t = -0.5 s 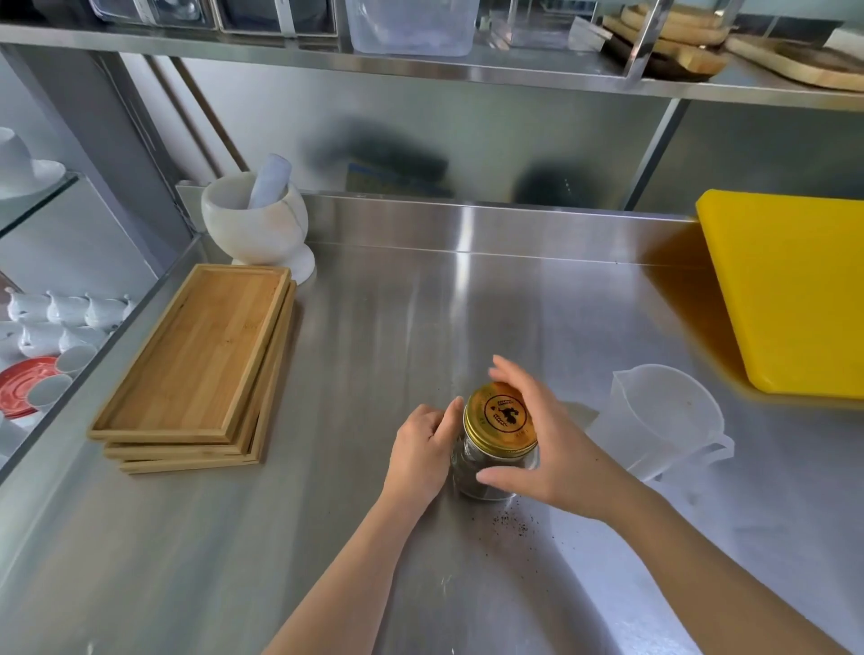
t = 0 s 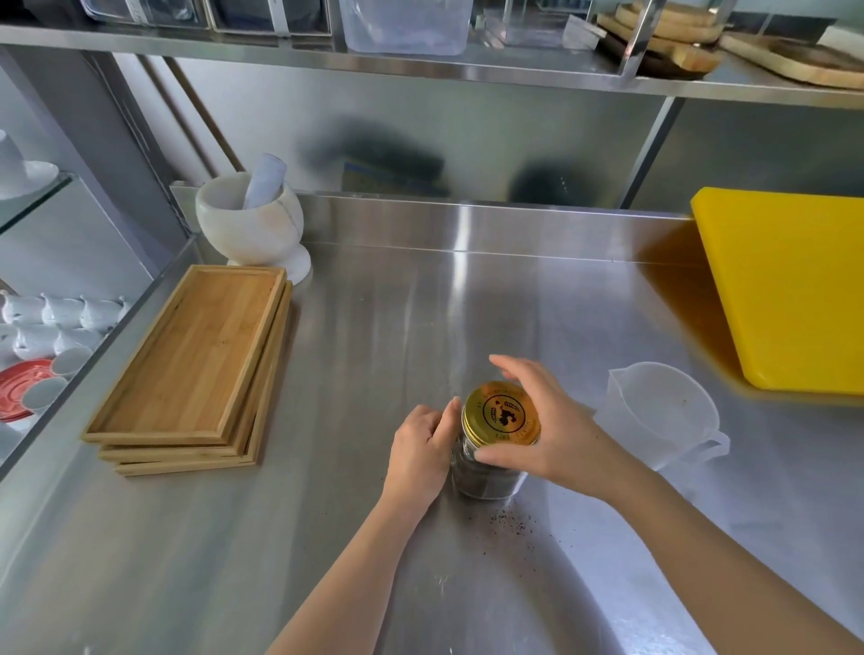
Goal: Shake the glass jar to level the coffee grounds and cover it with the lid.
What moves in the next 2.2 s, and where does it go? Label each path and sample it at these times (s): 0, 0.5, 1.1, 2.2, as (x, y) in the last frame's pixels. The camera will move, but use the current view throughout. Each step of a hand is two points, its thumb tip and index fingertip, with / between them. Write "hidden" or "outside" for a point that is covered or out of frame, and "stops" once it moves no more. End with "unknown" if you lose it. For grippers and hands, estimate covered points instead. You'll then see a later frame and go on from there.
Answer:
left hand: (455, 396)/(448, 445) (456, 395)/(456, 441) (451, 394)/(445, 447) (471, 434)/(459, 450)
right hand: (465, 451)/(481, 357) (477, 454)/(496, 383) (476, 454)/(506, 410) (494, 492)/(502, 406)

